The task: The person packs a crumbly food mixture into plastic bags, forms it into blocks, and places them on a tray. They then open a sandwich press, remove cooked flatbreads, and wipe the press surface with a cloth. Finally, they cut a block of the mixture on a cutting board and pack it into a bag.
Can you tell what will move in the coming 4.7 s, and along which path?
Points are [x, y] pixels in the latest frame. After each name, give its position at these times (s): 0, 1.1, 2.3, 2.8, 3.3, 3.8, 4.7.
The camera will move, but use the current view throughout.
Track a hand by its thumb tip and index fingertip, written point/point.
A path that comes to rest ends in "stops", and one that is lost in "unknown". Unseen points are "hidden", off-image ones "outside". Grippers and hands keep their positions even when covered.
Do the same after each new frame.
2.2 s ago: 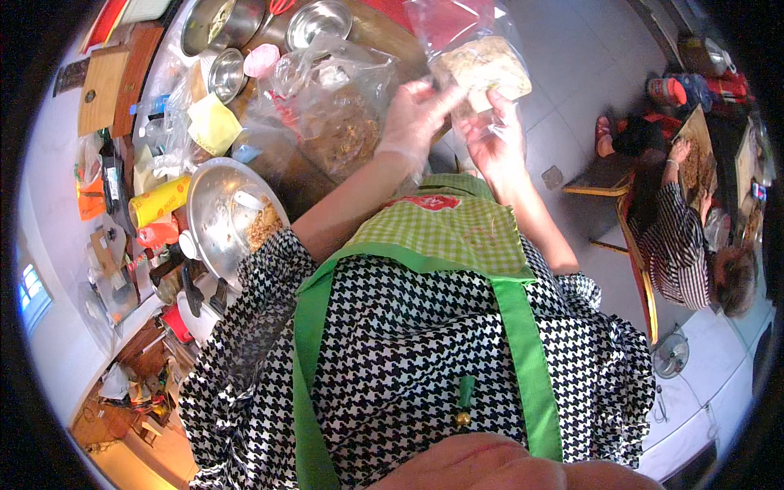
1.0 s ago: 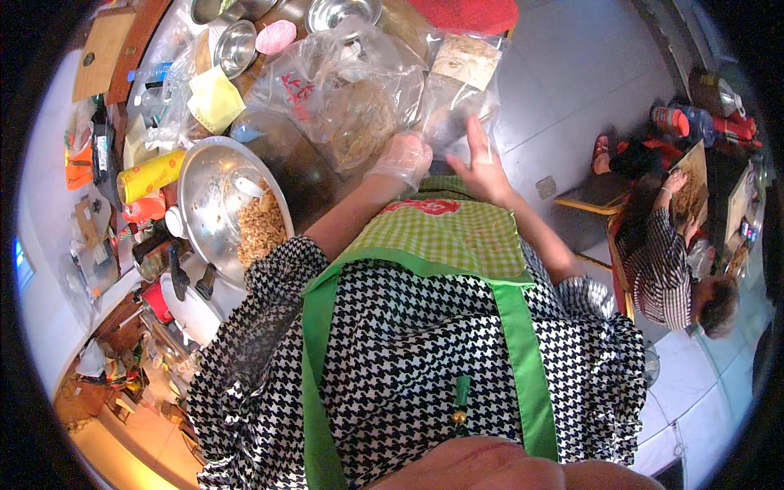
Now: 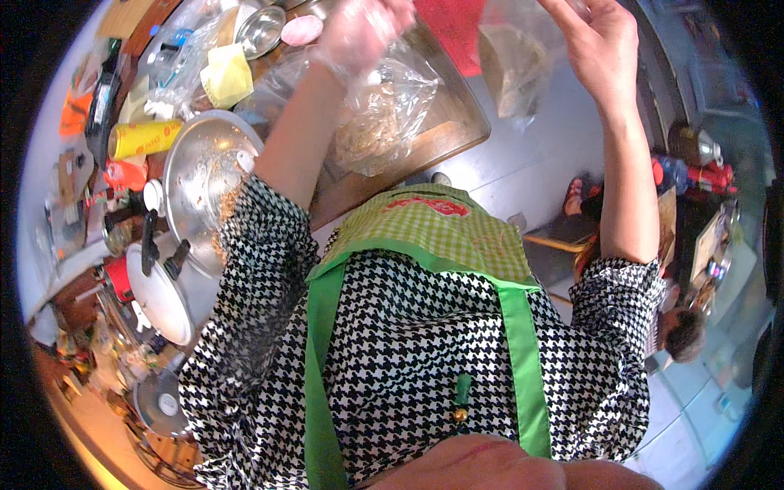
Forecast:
small clear bag with a pale cake slice: [514, 64] hidden hidden [411, 16] stops
empty clear plastic bag: hidden [453, 18] [511, 44] [461, 99] [416, 67] stops
clear plastic bag with red print: [374, 110] [374, 110] [374, 110] [374, 110] [374, 110] [477, 148] [519, 156]
left hand: outside [448, 162]/[434, 164] [461, 162]/[449, 163] [481, 91]/[473, 63] [405, 45]/[399, 29] [417, 119]/[415, 114] [441, 145]/[437, 132]
right hand: outside outside [595, 18]/[592, 21] [495, 71]/[519, 95] [484, 133]/[514, 81] [524, 194]/[531, 198] [581, 192]/[566, 178]

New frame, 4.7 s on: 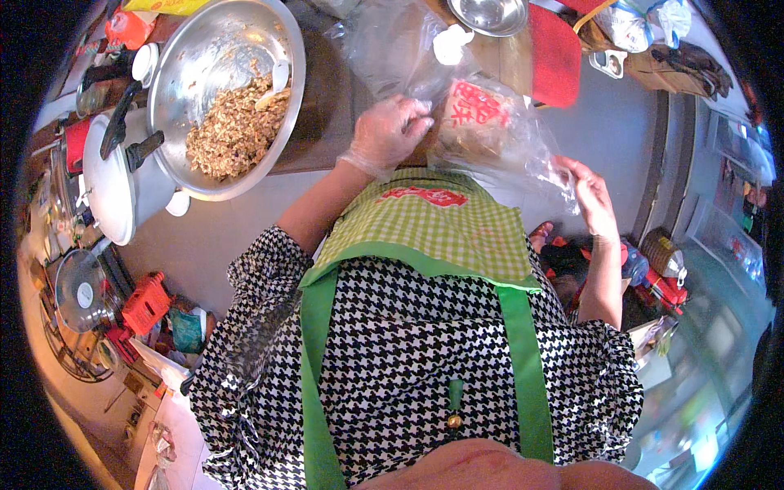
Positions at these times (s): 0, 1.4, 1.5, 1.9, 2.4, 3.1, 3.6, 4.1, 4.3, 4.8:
clear plastic bag with red print: [496, 135] [492, 121] [492, 121] [480, 119] [492, 117] [462, 107] [484, 105] [476, 124] [469, 118] [519, 111]
large speckled cake block: [475, 129] [475, 129] [475, 129] [481, 121] [483, 118] [427, 110] [441, 121] [443, 155] [444, 151] [464, 118]
left hand: [426, 124]/[422, 111] [437, 118]/[439, 95] [432, 123]/[446, 92] [421, 134]/[440, 111] [474, 122]/[449, 83] [394, 85]/[416, 97] [399, 68]/[428, 81] [398, 102]/[426, 109] [414, 107]/[449, 126] [442, 133]/[428, 81]
right hand: [573, 176]/[559, 161] [531, 122]/[531, 90] [528, 134]/[526, 98] [520, 121]/[520, 117] [514, 117]/[508, 128] [460, 112]/[473, 116] [499, 119]/[506, 112] [485, 130]/[463, 123] [477, 125]/[453, 122] [526, 131]/[521, 118]

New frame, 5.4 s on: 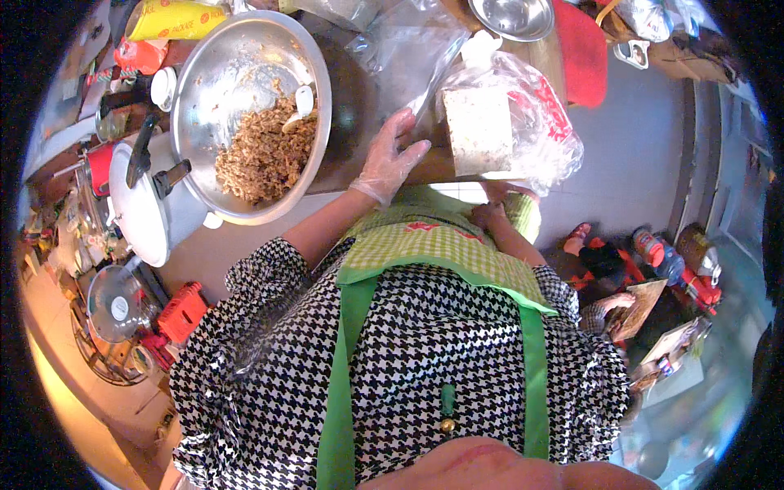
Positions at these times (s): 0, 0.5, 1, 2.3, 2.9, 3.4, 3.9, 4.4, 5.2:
clear plastic bag with red print: [537, 122] [537, 122] [537, 122] [537, 122] [537, 122] [467, 131] [476, 121] [512, 107] hidden
large speckled cake block: [478, 129] [478, 129] [478, 129] [439, 123] [444, 120] [415, 135] [423, 123] [440, 123] [387, 7]
left hand: [427, 147]/[410, 113] [426, 140]/[412, 113] [441, 135]/[424, 109] [441, 106]/[413, 85] [448, 104]/[424, 86] [461, 161]/[399, 99] [424, 156]/[400, 80] [398, 127]/[412, 119] outside
right hand: [458, 208]/[461, 206] [477, 210]/[479, 210] [475, 205]/[476, 205] [468, 161]/[479, 138] [482, 110]/[476, 106] [474, 133]/[447, 136] [489, 123]/[497, 105] [494, 150]/[501, 113] [503, 96]/[507, 95]

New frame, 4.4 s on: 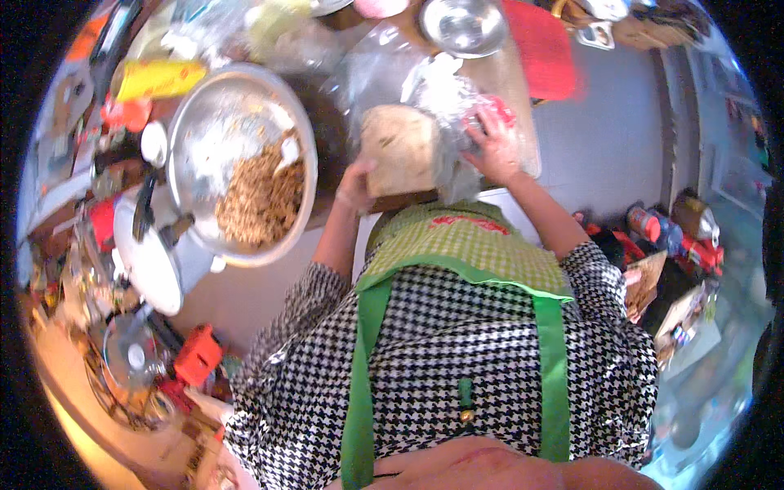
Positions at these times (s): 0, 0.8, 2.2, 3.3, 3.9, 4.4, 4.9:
large speckled cake block: [399, 151] [332, 68] [609, 38] [646, 20] [707, 59] [712, 55] [733, 84]
left hand: [373, 159]/[386, 147] [301, 49]/[330, 41] [524, 7]/[548, 29] outside/[610, 10] [663, 14]/[678, 47] [658, 8]/[674, 32] [693, 47]/[701, 65]
right hand: [470, 156]/[468, 120] [464, 104]/[469, 102] [597, 84]/[600, 87] [601, 183]/[597, 182] [535, 209]/[526, 222] [654, 167]/[649, 173] [568, 225]/[564, 231]

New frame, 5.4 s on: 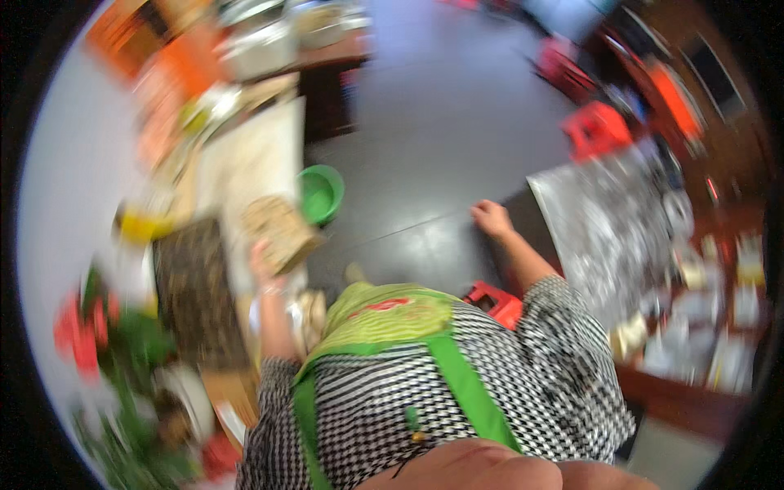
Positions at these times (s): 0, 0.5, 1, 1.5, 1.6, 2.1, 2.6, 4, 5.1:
large speckled cake block: [281, 233] [201, 167] hidden hidden hidden hidden hidden hidden hidden
light blue-green cloth: hidden hidden hidden hidden hidden [650, 38] [647, 55] outside [618, 5]
plastic water bottle on a red string: hidden hidden hidden hidden hidden [633, 36] [633, 36] hidden [700, 79]
toaster oven door: hidden hidden hidden hidden [600, 5] [600, 5] [600, 5] outside [644, 26]
left hand: [262, 242]/[270, 231] [211, 203]/[172, 193] [481, 40]/[480, 45] [537, 29]/[538, 35] [533, 21]/[533, 27] [554, 12]/[554, 16] [608, 31]/[608, 34] outside [619, 1]/[617, 1]
right hand: [476, 212]/[476, 213] [479, 290]/[481, 292] [473, 37]/[485, 37] [562, 51]/[561, 59] [578, 55]/[575, 61] [627, 51]/[627, 53] [649, 56]/[650, 64] [668, 54]/[670, 57] [703, 112]/[703, 106]

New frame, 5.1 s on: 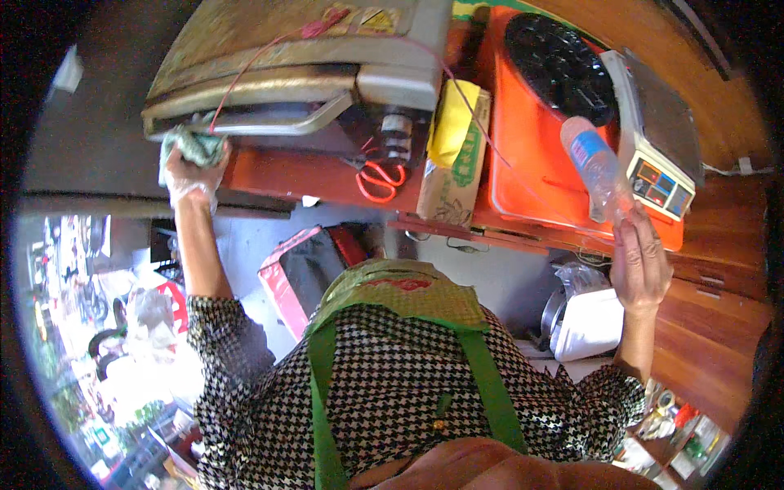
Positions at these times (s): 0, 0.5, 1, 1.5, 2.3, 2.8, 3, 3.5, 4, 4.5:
light blue-green cloth: [194, 149] [231, 218] [291, 257] [267, 258] [340, 213] [342, 183] [297, 134] [322, 83] [306, 111] [279, 173]
plastic water bottle on a red string: [595, 165] [554, 143] [531, 138] [545, 145] stops
toaster oven door: [251, 120] [257, 190] [281, 188] [264, 181] stops
black baking tray with flatbreads: hidden [327, 52] [327, 52] [327, 52] [327, 52] [327, 52] [327, 52] [329, 53] [314, 70] [294, 110]
left hand: [186, 132]/[191, 123] [226, 209]/[234, 203] [291, 237]/[300, 234] [276, 255]/[278, 250] [354, 237]/[353, 215] [335, 198]/[338, 187] [306, 110]/[311, 113] [323, 67]/[323, 66] [306, 92]/[310, 93] [286, 155]/[290, 151]
right hand: [629, 217]/[628, 202] [563, 202]/[565, 192] [537, 217]/[538, 196] [480, 234]/[481, 216] [364, 186]/[353, 194] [404, 172]/[385, 181] [408, 198]/[386, 203] [429, 245]/[410, 246] [415, 249]/[396, 255] [461, 253]/[438, 258]

